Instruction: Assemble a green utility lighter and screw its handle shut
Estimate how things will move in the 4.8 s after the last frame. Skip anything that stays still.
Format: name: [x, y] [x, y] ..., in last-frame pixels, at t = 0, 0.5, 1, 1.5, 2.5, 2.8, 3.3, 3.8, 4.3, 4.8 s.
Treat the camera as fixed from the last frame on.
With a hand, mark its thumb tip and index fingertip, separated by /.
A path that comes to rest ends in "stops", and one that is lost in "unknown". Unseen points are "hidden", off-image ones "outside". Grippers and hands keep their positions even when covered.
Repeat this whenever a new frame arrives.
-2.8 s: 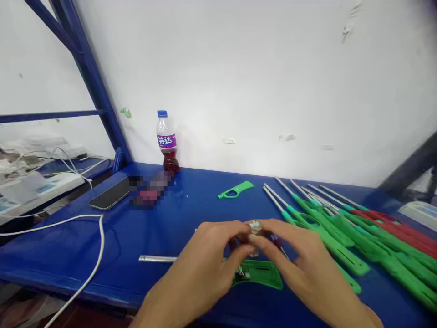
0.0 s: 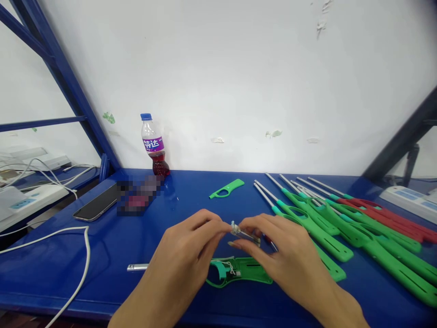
clear lighter fuel tank: [245, 234] [245, 235] [247, 246] [251, 258] [248, 232] [250, 241] [248, 245] [248, 244] [248, 245] [251, 247]
left hand: [219, 227]/[235, 235] [217, 228]/[226, 234] [207, 239]/[221, 255] [209, 248]/[220, 275] [225, 252]/[227, 262] [221, 248]/[225, 258] [220, 249]/[225, 260] [221, 247]/[226, 256] stops
right hand: [233, 238]/[239, 234] [234, 238]/[240, 235] [238, 243]/[245, 252] [240, 250]/[255, 268] [245, 235]/[243, 235] [248, 245]/[244, 242] [243, 251]/[241, 249] [244, 250]/[240, 247] [245, 249]/[241, 248] [246, 252]/[247, 251]

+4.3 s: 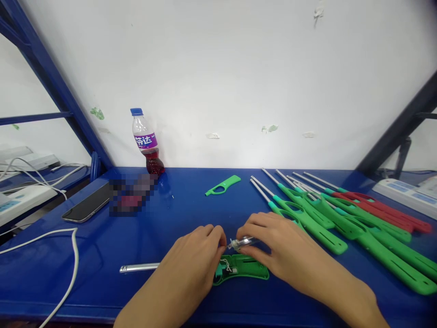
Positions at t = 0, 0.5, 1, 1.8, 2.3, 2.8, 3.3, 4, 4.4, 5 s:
clear lighter fuel tank: [244, 241] [247, 244] [247, 245] [247, 245] [243, 244] [241, 246] [237, 247] stops
right hand: [241, 246]/[237, 245] [242, 249]/[243, 248] [242, 249]/[247, 253] [245, 250]/[251, 253] [242, 245]/[249, 252] [240, 247]/[250, 254] [242, 247]/[250, 258] [243, 244]/[249, 252] stops

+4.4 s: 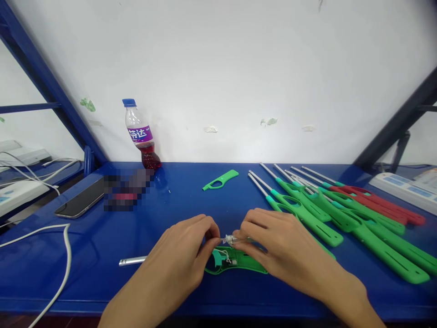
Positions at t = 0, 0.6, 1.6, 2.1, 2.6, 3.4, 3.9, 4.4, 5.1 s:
left hand: [211, 237]/[214, 247] [213, 237]/[216, 249] [213, 237]/[218, 251] [212, 239]/[218, 256] [212, 230]/[218, 240] [216, 236]/[223, 247] [214, 232]/[223, 244] [219, 232]/[223, 241] [179, 258]/[186, 262]
right hand: [236, 239]/[243, 245] [235, 239]/[244, 247] [237, 242]/[243, 251] [239, 241]/[244, 250] [238, 237]/[244, 240] [238, 238]/[248, 247] [236, 238]/[239, 236] [235, 236]/[235, 231] [233, 246]/[235, 242]

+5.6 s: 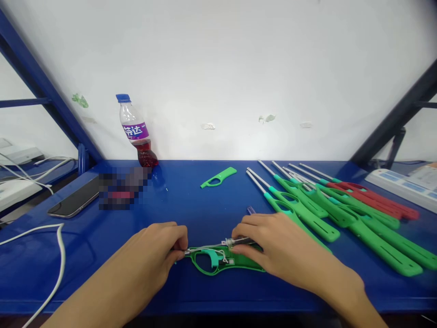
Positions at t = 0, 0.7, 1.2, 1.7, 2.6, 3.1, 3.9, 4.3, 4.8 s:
open green utility lighter body: [212, 256] [213, 258] [213, 257] [213, 258] [213, 258] [214, 258] [213, 260] [212, 264] [215, 266]
clear lighter fuel tank: [240, 241] [241, 243] [240, 243] [241, 243] [247, 248] [247, 252] [245, 258] [244, 264] [245, 265]
left hand: [175, 250]/[179, 259] [179, 247]/[181, 264] [178, 244]/[182, 261] [177, 251]/[180, 262] [174, 250]/[181, 262] [174, 249]/[181, 261] [174, 250]/[182, 262] [176, 252]/[180, 265] [199, 249]/[219, 259]
right hand: [232, 247]/[237, 246] [235, 249]/[239, 248] [235, 249]/[241, 250] [233, 248]/[238, 248] [240, 255]/[243, 256] [244, 259]/[238, 260] [244, 268]/[242, 267] [242, 272]/[236, 271] [244, 271]/[240, 274]

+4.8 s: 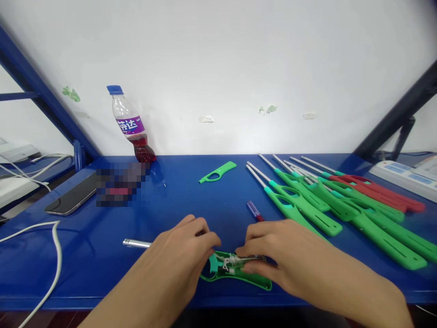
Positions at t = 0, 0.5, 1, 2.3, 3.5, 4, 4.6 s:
open green utility lighter body: [214, 261] [221, 269] [224, 269] [211, 261] [211, 253] stops
clear lighter fuel tank: [244, 260] [244, 259] [245, 260] [244, 261] [242, 247] hidden hidden
left hand: [197, 245]/[217, 254] [204, 255]/[218, 276] [213, 278]/[223, 283] [182, 248]/[198, 256] [176, 245]/[198, 252] [179, 243]/[193, 260] [181, 247]/[195, 260]
right hand: [243, 266]/[239, 269] [244, 267]/[247, 272] [244, 270]/[251, 275] [242, 267]/[241, 275] [241, 253]/[233, 248] [218, 262]/[209, 257] [220, 262]/[212, 257]

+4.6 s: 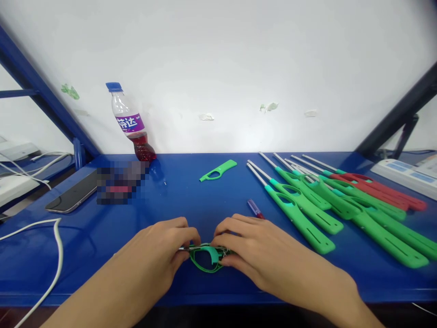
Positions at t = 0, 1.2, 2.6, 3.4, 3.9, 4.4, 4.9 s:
clear lighter fuel tank: hidden hidden [234, 248] [246, 245] [243, 249] stops
left hand: [182, 246]/[195, 258] [193, 254]/[198, 265] [177, 243]/[191, 256] [181, 247]/[193, 246] [152, 245]/[163, 224] [143, 245]/[157, 224] [145, 246]/[160, 225]
right hand: [221, 261]/[213, 255] [220, 259]/[213, 255] [221, 259]/[213, 255] [224, 239]/[217, 241] [251, 202]/[221, 192] [229, 184]/[223, 174] [237, 185]/[231, 175]

